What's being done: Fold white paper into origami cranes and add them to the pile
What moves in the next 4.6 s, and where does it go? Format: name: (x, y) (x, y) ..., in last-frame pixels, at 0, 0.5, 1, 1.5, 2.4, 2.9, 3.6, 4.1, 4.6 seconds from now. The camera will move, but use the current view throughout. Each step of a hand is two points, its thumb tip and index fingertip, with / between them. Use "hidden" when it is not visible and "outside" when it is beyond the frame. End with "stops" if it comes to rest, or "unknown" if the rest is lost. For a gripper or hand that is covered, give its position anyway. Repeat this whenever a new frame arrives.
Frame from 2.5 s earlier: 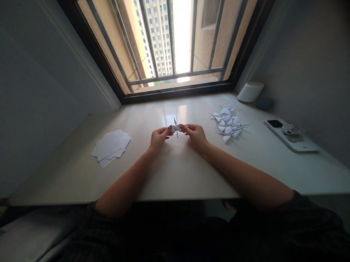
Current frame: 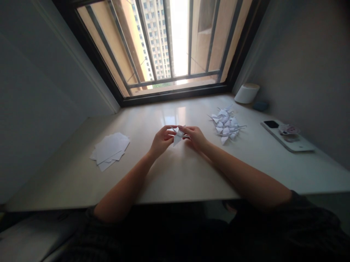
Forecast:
white paper crane: (178, 135) (179, 136) (176, 130) (179, 133) (178, 134) (172, 131) stops
left hand: (179, 138)/(176, 129) (180, 139)/(176, 133) (175, 135)/(173, 130) (177, 137)/(176, 132) (178, 137)/(176, 133) (171, 132)/(169, 126) (171, 134)/(171, 131) (171, 134)/(171, 132) (169, 133)/(170, 127)
right hand: (180, 127)/(179, 133) (178, 129)/(177, 135) (179, 130)/(178, 118) (181, 132)/(175, 128) (181, 133)/(182, 138) (176, 131)/(174, 141) (173, 138)/(177, 142) (172, 137)/(175, 141) (171, 140)/(174, 141)

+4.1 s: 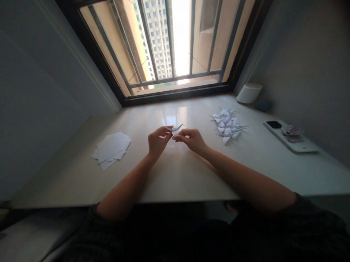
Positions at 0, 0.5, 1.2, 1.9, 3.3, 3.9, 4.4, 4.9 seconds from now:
white paper crane: (175, 131) (173, 131) (173, 131) (175, 132) (223, 120) (223, 119) hidden hidden
left hand: (172, 134)/(172, 131) (170, 133)/(172, 127) (172, 133)/(172, 128) (173, 133)/(173, 128) (180, 139)/(181, 136) (182, 140)/(182, 137) (173, 132)/(173, 136) (143, 136)/(142, 129)
right hand: (173, 137)/(176, 141) (172, 140)/(175, 141) (181, 127)/(182, 129) (181, 129)/(183, 130) (220, 117)/(220, 117) (219, 108)/(221, 109) (177, 133)/(175, 130) (176, 141)/(174, 141)

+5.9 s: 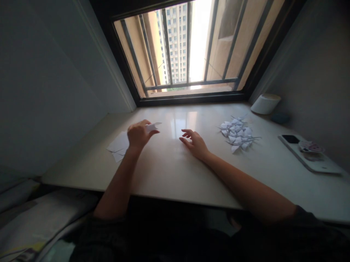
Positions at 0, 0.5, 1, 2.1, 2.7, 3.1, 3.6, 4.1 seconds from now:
white square paper sheet: (151, 127) (178, 131) (182, 130) stops
left hand: (159, 132)/(150, 126) (183, 128)/(180, 129) (181, 128)/(181, 126) stops
right hand: (181, 139)/(181, 132) (182, 137)/(188, 129) (186, 133)/(189, 128) (189, 131)/(188, 125) stops

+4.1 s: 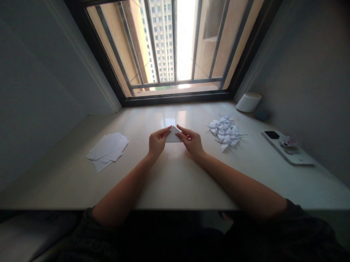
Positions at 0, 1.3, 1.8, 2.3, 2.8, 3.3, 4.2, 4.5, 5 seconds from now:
left hand: (171, 132)/(171, 126) (168, 129)/(167, 128) (171, 132)/(171, 134) (171, 132)/(170, 137) (173, 132)/(172, 131) stops
right hand: (177, 134)/(177, 126) (177, 133)/(179, 125) (175, 135)/(175, 135) (174, 136)/(174, 135) (176, 135)/(175, 134) (178, 132)/(178, 134) stops

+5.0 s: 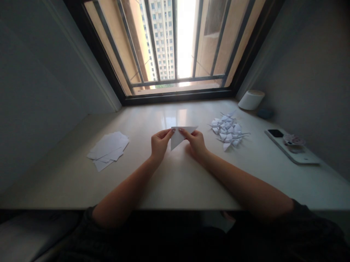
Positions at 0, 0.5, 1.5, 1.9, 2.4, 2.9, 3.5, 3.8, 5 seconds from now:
white square paper sheet: (178, 136) (178, 136) (174, 132) (173, 132) (174, 131) (173, 132) (176, 132) (177, 128) (176, 128)
left hand: (175, 130)/(174, 129) (175, 130)/(174, 129) (168, 127)/(169, 130) (167, 127)/(168, 130) (167, 128)/(166, 132) (166, 127)/(166, 131) (170, 127)/(171, 127) (180, 134)/(177, 132) (179, 135)/(176, 131)
right hand: (181, 129)/(181, 133) (181, 129)/(181, 132) (175, 134)/(175, 136) (176, 133)/(177, 137) (177, 132)/(175, 138) (173, 138)/(176, 143) (178, 133)/(179, 138) (180, 130)/(181, 137) (182, 128)/(181, 135)

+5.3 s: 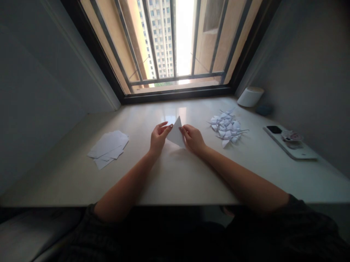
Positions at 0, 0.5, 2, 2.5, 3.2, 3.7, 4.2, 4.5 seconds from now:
white square paper sheet: (177, 133) (172, 138) (164, 131) (169, 134) (168, 132) (174, 130) (176, 127) (176, 127)
left hand: (173, 126)/(169, 123) (172, 125)/(171, 128) (159, 120)/(160, 122) (165, 125)/(167, 123) (164, 123)/(169, 125) (174, 131)/(171, 123) (167, 127)/(166, 125) (165, 124)/(166, 126)
right hand: (180, 127)/(182, 136) (173, 134)/(177, 140) (174, 136)/(174, 126) (171, 145)/(170, 131) (175, 135)/(172, 133) (180, 128)/(181, 127) (187, 125)/(187, 122) (189, 127)/(186, 122)

